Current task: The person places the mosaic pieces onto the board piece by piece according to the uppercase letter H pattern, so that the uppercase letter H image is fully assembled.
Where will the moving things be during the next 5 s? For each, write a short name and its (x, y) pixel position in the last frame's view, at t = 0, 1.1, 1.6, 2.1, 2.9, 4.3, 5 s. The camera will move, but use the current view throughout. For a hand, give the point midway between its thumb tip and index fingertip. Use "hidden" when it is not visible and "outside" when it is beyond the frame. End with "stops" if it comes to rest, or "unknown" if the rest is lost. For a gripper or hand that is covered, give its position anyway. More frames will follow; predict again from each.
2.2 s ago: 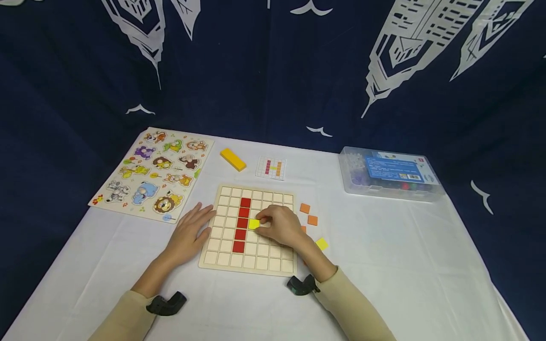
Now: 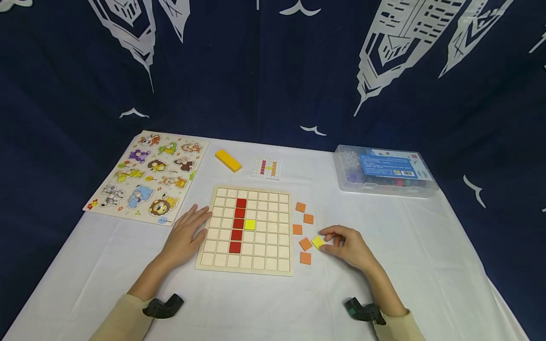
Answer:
yellow square tile: (318, 242) (319, 242) (311, 226) (262, 223) stops
right hand: (326, 242) (327, 244) (318, 229) (271, 225) (271, 225) (309, 204) (308, 207)

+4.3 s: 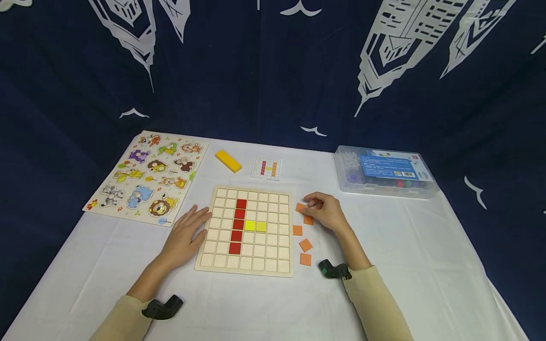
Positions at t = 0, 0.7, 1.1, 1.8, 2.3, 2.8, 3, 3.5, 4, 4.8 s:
orange square tile: (300, 207) (300, 208) (301, 208) (298, 201) (274, 203) stops
right hand: (309, 205) (308, 208) (308, 209) (304, 203) (281, 204) (280, 209) (280, 209) (300, 201) (322, 212) (318, 219)

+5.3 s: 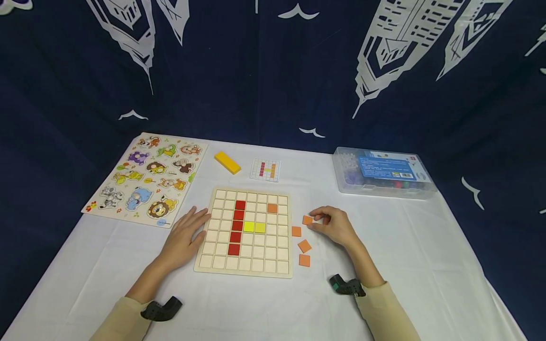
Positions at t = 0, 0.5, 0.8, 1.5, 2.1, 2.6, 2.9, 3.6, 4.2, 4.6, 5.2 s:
orange square tile: (307, 221) (307, 220) (309, 219) (282, 208) (272, 216) stops
right hand: (316, 221) (316, 221) (318, 221) (291, 211) (280, 218) (280, 219) (288, 215) (313, 224) (310, 227) (306, 230) (304, 232)

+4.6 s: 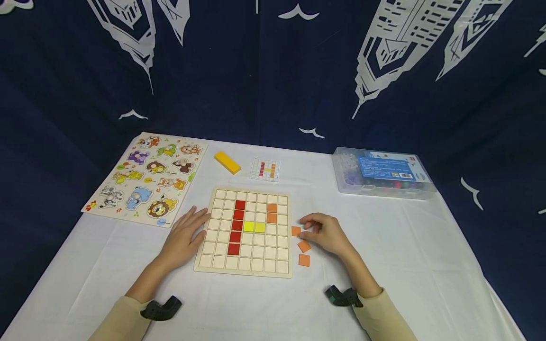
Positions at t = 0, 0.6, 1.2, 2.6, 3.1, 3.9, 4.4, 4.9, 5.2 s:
orange square tile: (296, 231) (296, 231) (301, 227) (271, 228) stops
right hand: (306, 229) (303, 232) (309, 228) (279, 229) (297, 223) (317, 238) (312, 243) stops

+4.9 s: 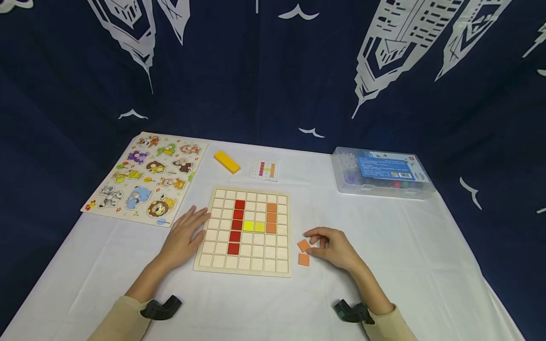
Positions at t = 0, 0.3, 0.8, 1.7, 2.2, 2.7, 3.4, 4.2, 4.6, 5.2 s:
orange square tile: (304, 245) (304, 246) (304, 245) (296, 232) (272, 238) stops
right hand: (312, 244) (312, 245) (312, 246) (305, 235) (280, 240) (287, 236) (320, 252) (313, 259) stops

